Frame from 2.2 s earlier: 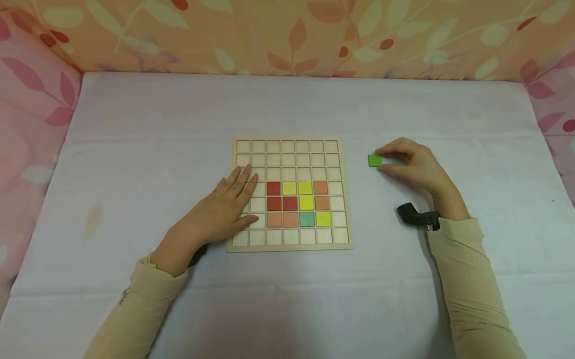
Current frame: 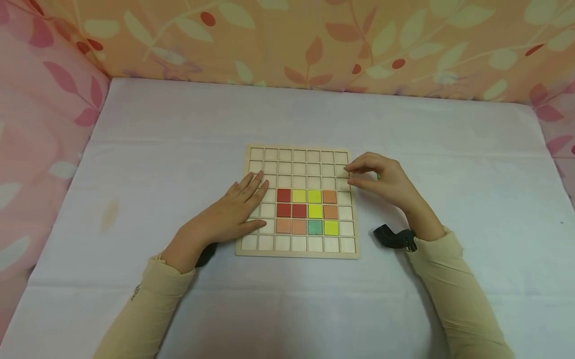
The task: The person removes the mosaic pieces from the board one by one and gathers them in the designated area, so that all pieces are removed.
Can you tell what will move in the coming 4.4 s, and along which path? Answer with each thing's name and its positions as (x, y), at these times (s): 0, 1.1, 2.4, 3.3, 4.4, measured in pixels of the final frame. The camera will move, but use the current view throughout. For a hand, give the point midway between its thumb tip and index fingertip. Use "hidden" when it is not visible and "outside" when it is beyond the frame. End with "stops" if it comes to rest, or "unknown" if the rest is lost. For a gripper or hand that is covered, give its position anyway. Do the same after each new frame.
right hand: (349, 176) (300, 183) (285, 194) (285, 197) (288, 188)

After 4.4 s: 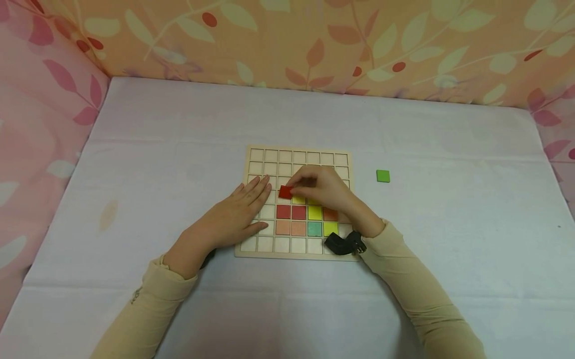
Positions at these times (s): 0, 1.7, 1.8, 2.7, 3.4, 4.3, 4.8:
red square mosaic tile: (286, 192) (324, 196) (327, 196) (345, 195) (362, 191) stops
right hand: (288, 190) (329, 191) (331, 192) (352, 192) (367, 186) stops

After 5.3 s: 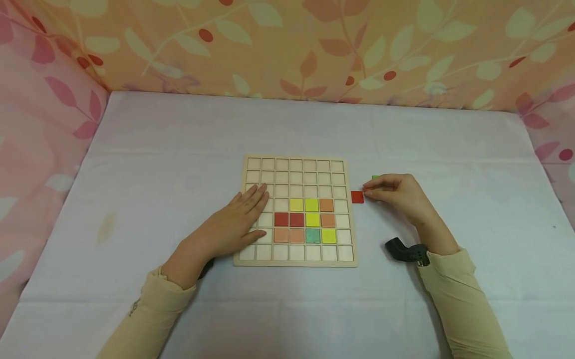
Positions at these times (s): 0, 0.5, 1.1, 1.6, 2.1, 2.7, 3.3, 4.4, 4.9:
right hand: (365, 192) (366, 192) (365, 193) (356, 191) (341, 191) (324, 193) (310, 193) (299, 198) (297, 200)

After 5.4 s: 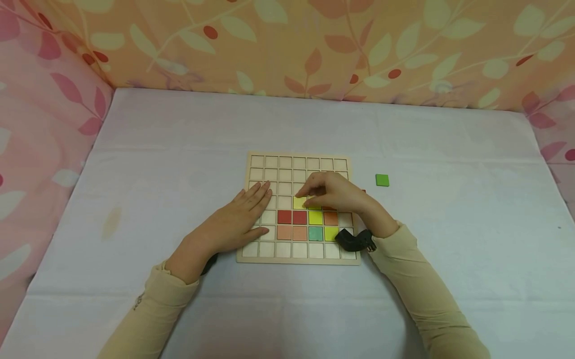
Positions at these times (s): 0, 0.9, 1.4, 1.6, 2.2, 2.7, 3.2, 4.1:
yellow square mosaic tile: (299, 202) (300, 201) (301, 194) (302, 194) (309, 199) (318, 201) (324, 204) (330, 206)
right hand: (299, 202) (300, 200) (303, 190) (304, 189) (311, 194) (321, 197) (328, 200) (333, 203)

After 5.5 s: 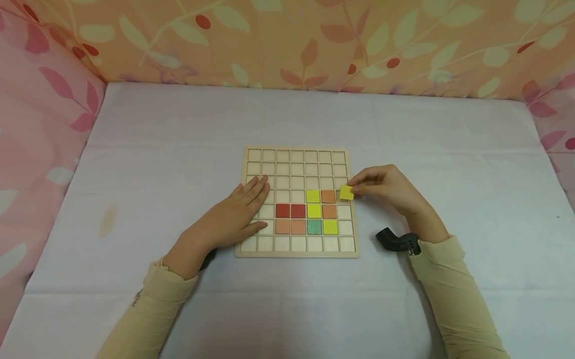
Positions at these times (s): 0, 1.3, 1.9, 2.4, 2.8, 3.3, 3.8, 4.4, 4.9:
yellow square mosaic tile: (347, 192) (367, 188) (375, 187) stops
right hand: (351, 189) (372, 184) (379, 183) (383, 182) (383, 183) (384, 183) (389, 180) stops

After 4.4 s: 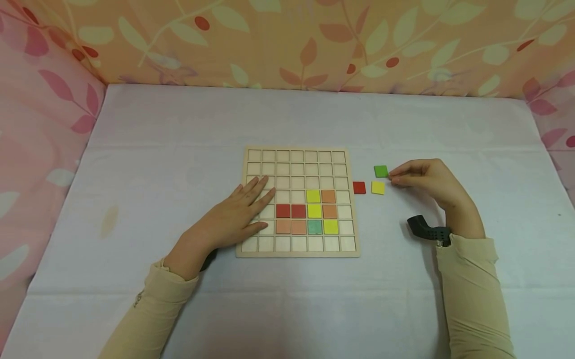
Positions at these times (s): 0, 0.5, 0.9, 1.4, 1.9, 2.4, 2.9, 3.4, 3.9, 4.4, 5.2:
right hand: (393, 177) (390, 178) (381, 180) (365, 185) (354, 189) (339, 190) (326, 188) (320, 190) stops

